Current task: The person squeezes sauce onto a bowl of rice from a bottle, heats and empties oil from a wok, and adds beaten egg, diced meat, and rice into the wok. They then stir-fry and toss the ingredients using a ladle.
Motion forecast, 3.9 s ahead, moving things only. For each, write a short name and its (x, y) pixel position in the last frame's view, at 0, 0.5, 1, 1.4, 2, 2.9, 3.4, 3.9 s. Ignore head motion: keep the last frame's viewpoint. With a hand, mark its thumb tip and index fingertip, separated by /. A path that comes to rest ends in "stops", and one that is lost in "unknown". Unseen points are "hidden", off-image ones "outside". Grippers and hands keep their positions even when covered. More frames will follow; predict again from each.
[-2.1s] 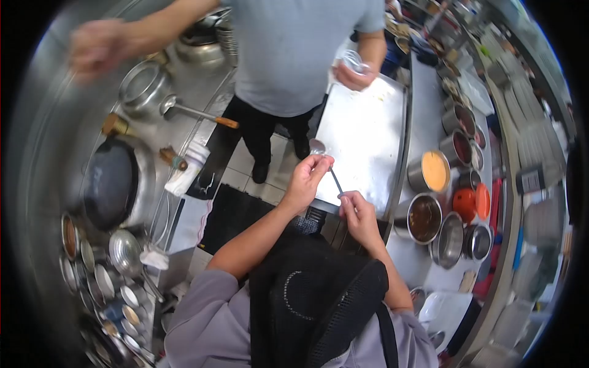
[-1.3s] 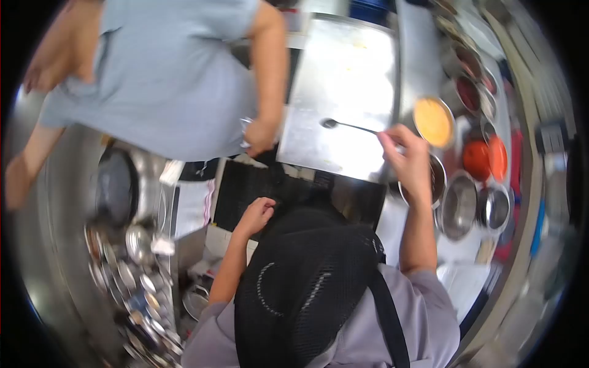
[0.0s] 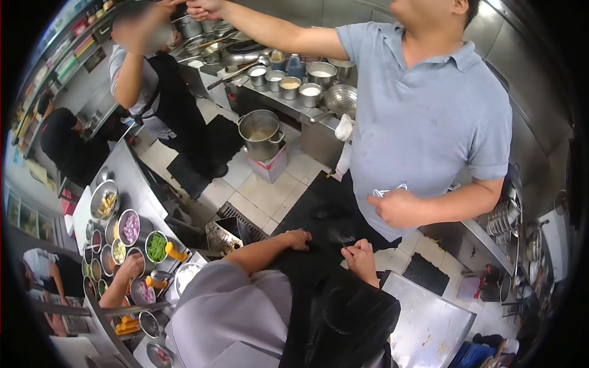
small long-handled metal spoon: hidden hidden hidden hidden (304, 174) (293, 76) hidden hidden
left hand: (308, 248)/(309, 240) (315, 244)/(323, 232) (323, 231)/(323, 231) (311, 213)/(311, 214) (295, 180)/(297, 182) (279, 115)/(277, 114) (269, 143)/(263, 145) (229, 220)/(229, 222)
right hand: (345, 250)/(347, 248) (331, 241)/(331, 239) (365, 242)/(374, 263) (459, 230)/(450, 259) (300, 178)/(304, 169) (296, 83)/(295, 79) (292, 70)/(293, 65) (291, 61)/(298, 52)

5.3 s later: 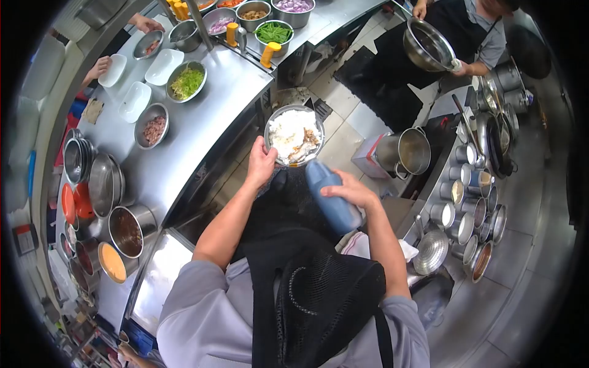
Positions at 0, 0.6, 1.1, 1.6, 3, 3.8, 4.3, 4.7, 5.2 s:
dark blue sauce squeeze bottle: (331, 195) (330, 200) (340, 198) (464, 220) (470, 198) stops
metal bowl of white rice: (294, 135) (291, 155) (265, 135) (193, 123) hidden hidden hidden hidden hidden
steel ladle with wooden handle: hidden hidden hidden hidden (328, 341) (345, 354) (461, 314) (481, 273) (485, 277)
left hand: (276, 149)/(272, 148) (271, 167)/(272, 157) (247, 157)/(249, 142) (194, 141)/(194, 136) (400, 250)/(400, 250) (402, 296)/(403, 298) (429, 273)/(431, 274) (432, 248)/(436, 249) (445, 251)/(449, 252)
right hand: (323, 195)/(326, 173) (321, 209)/(335, 177) (332, 204)/(359, 184) (468, 217)/(478, 227) (333, 342)/(327, 349) (351, 357)/(354, 365) (456, 315)/(455, 317) (479, 272)/(478, 272) (487, 281)/(486, 284)

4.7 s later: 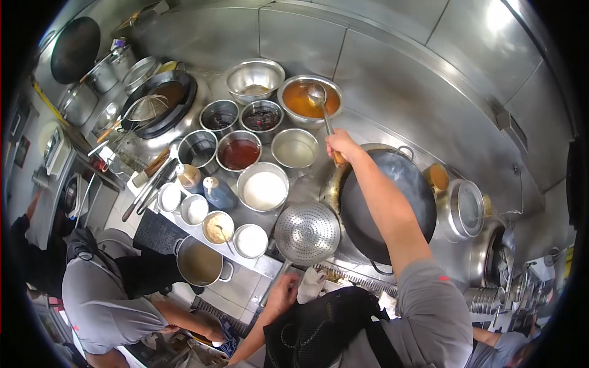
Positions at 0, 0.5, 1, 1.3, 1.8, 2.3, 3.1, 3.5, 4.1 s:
steel ladle with wooden handle: (328, 124) (335, 121) (422, 200) (427, 256) (439, 261) (383, 168) (337, 125) (406, 170) (429, 269)
left hand: (296, 286)/(296, 278) (295, 275)/(296, 267) (371, 285)/(382, 271) (380, 287)/(392, 271) (376, 302)/(383, 292) (311, 293)/(302, 278) (312, 291)/(304, 273) (317, 292)/(304, 273) (324, 298)/(316, 286)
right hand: (327, 137)/(327, 137) (341, 125)/(346, 132) (433, 208)/(435, 218) (431, 264)/(433, 267) (442, 297)/(448, 282) (382, 202)/(387, 184) (340, 126)/(345, 130) (414, 173)/(419, 180) (432, 278)/(430, 274)

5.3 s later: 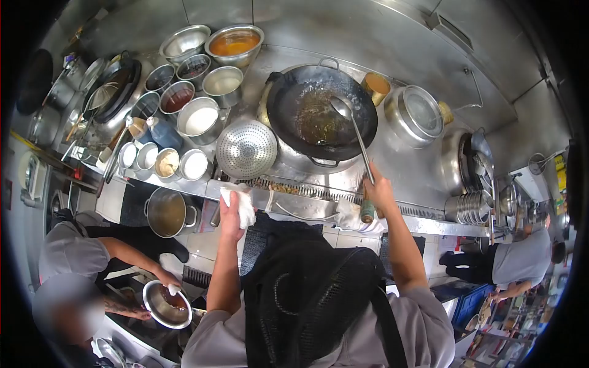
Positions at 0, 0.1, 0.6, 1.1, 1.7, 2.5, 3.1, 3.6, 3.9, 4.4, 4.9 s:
steel ladle with wooden handle: (361, 144) (362, 154) (350, 142) (366, 153) (379, 157) (365, 151) (380, 155) (378, 148) (358, 140) (384, 150) (326, 38)
large black wok: (322, 112) (322, 112) (322, 112) (322, 112) (322, 112) (322, 112) (322, 115) (321, 115) (319, 114) (320, 113) (297, 83)
white folded cloth: (240, 206) (246, 206) (302, 178) (310, 172) (305, 176) (309, 171) (324, 164) (326, 165) (328, 166) (323, 160) (281, 121)
left hand: (234, 193)/(234, 188) (238, 192)/(238, 188) (282, 166)/(301, 168) (288, 164)/(306, 161) (286, 169)/(302, 167) (290, 166)/(304, 162) (322, 153)/(319, 154) (322, 160)/(319, 156) (323, 160)/(320, 157) (320, 159)/(316, 148) (283, 120)/(276, 113)
right hand: (368, 181)/(373, 163) (369, 192)/(375, 174) (363, 157)/(355, 153) (381, 163)/(376, 163) (397, 168)/(383, 166) (387, 161)/(373, 159) (396, 166)/(385, 163) (389, 165)/(382, 159) (374, 152)/(362, 149) (404, 201)/(405, 178) (340, 73)/(339, 51)

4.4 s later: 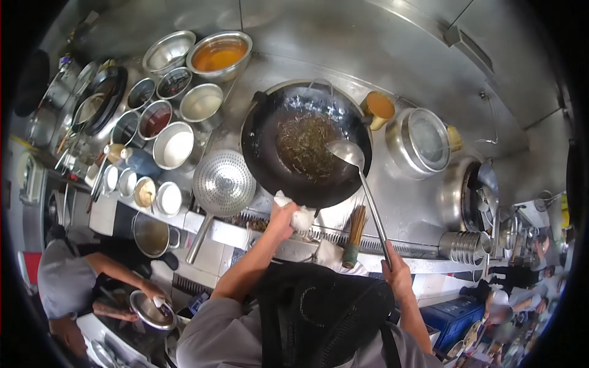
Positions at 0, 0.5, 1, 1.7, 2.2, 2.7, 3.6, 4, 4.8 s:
steel ladle with wooden handle: (372, 204) (311, 61) (203, 2) outside outside outside (213, 64) (210, 64) (233, 65)
large black wok: (306, 144) (275, 107) (200, 52) (180, 30) (203, 17) (216, 11) (302, 132) (304, 138) (305, 141)
white folded cloth: (297, 214) (251, 174) (192, 92) (179, 70) (179, 67) (172, 64) (263, 193) (266, 201) (271, 201)
left hand: (297, 208)/(294, 195) (254, 166)/(248, 155) (196, 90)/(190, 92) (197, 72)/(176, 72) (195, 73)/(171, 64) (184, 70)/(166, 59) (267, 190)/(262, 174) (271, 193)/(267, 186) (274, 197)/(268, 188)
right hand: (385, 265)/(390, 241) (324, 111)/(326, 81) (218, 19)/(214, 6) (192, 7)/outside (209, 12)/outside (221, 16)/outside (210, 82)/(225, 73) (207, 76)/(221, 73) (230, 80)/(240, 74)

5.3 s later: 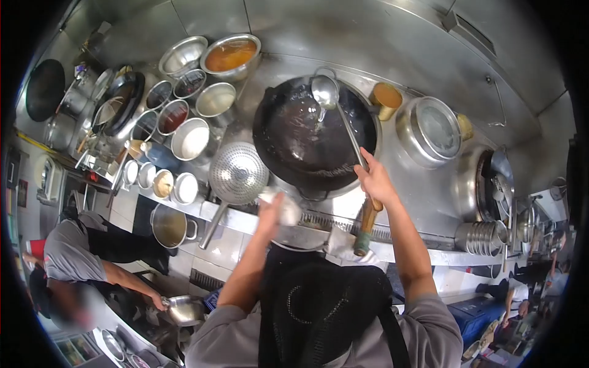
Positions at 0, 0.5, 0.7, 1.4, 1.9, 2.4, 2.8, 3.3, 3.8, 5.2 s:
steel ladle with wooden handle: (351, 138) (331, 184) (351, 169) (387, 191) (292, 264) (243, 365) outside outside outside (184, 322)
white folded cloth: (283, 208) (247, 225) (243, 222) (237, 232) hidden hidden hidden hidden hidden hidden
left hand: (281, 196)/(277, 193) (248, 229)/(240, 215) (245, 224)/(232, 208) (323, 202)/(319, 195) (273, 300)/(269, 302) outside outside outside outside outside
right hand: (356, 169)/(361, 153) (343, 214)/(346, 197) (363, 206)/(361, 183) (396, 231)/(402, 209) (358, 275)/(335, 255) (259, 364)/(249, 349) outside outside outside (193, 318)/(189, 309)

